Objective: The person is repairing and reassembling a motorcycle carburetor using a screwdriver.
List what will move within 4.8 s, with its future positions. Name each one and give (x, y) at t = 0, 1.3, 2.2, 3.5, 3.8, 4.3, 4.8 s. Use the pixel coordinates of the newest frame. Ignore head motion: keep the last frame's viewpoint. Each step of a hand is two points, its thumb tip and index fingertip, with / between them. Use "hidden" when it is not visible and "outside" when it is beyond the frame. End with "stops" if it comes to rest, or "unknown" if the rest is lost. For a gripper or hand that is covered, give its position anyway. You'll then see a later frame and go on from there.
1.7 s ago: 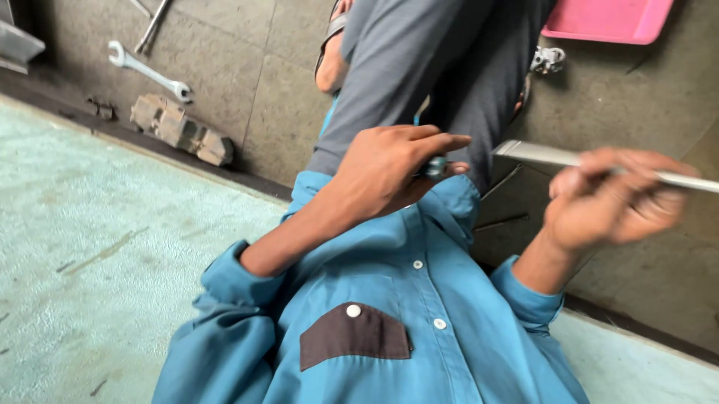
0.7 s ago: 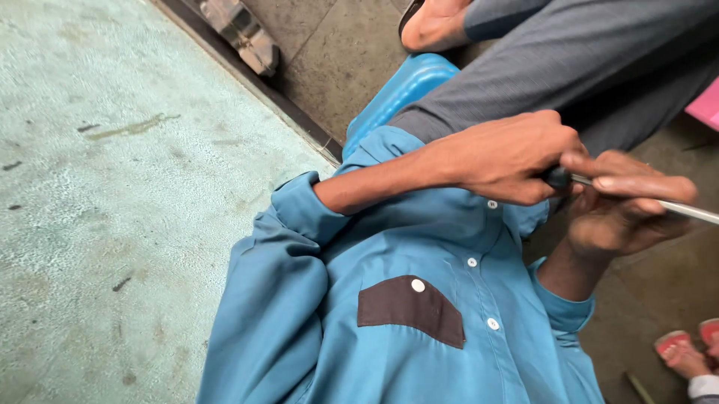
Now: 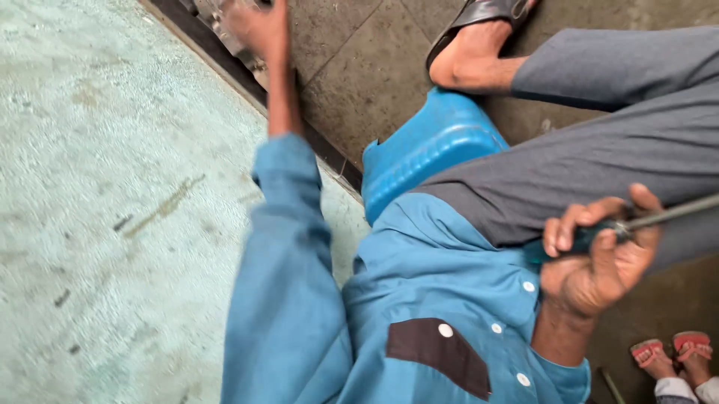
teal-handled screwdriver: (624, 228) (609, 186) (635, 206) (633, 168) outside outside outside
dusty beige and black air filter box: (234, 34) (234, 34) (268, 37) outside outside outside outside
left hand: outside/(221, 4) (252, 66)/(251, 67) (283, 27)/(228, 31) outside outside outside outside
right hand: (611, 233)/(630, 201) (589, 183)/(617, 160) (621, 191)/(648, 168) (601, 195)/(684, 149) (711, 247)/outside outside outside

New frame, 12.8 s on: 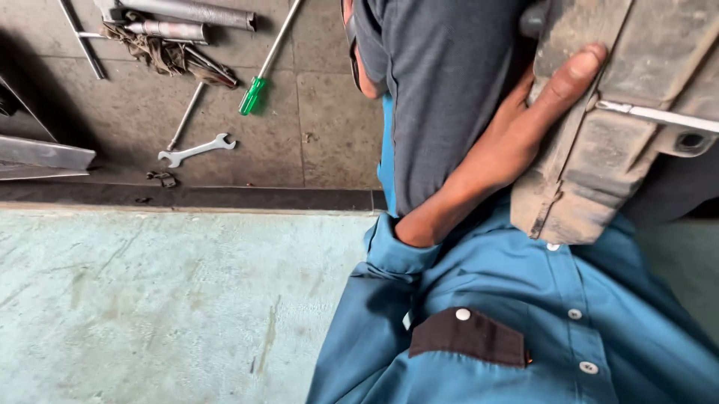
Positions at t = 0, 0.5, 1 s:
dusty beige and black air filter box: (618, 107) (620, 108) (404, 92)
left hand: (575, 70)/(585, 43) (554, 75)/(575, 48) (333, 144)/(307, 11)

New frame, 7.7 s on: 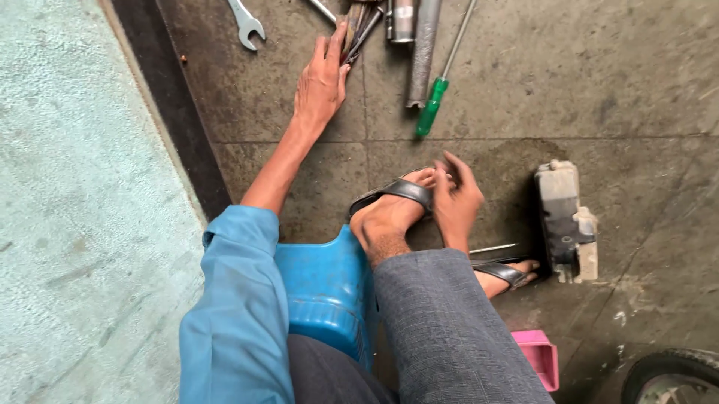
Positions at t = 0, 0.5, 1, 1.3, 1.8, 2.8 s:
teal-handled screwdriver: (483, 249) (498, 219) (524, 304) (571, 333) (531, 284) (555, 290)
dusty beige and black air filter box: (566, 221) (566, 221) (566, 221) (583, 188) (612, 213) (640, 215)
left hand: (344, 65)/(338, 22) (380, 103)/(382, 75) (621, 222)/(668, 218) (576, 219)/(578, 214) (568, 238)/(591, 208) (601, 226)/(621, 185)
right hand: (442, 168)/(449, 155) (494, 213)/(523, 213) (551, 292)/(543, 275) (573, 359)/(583, 315) (544, 308)/(554, 296) (565, 310)/(573, 303)

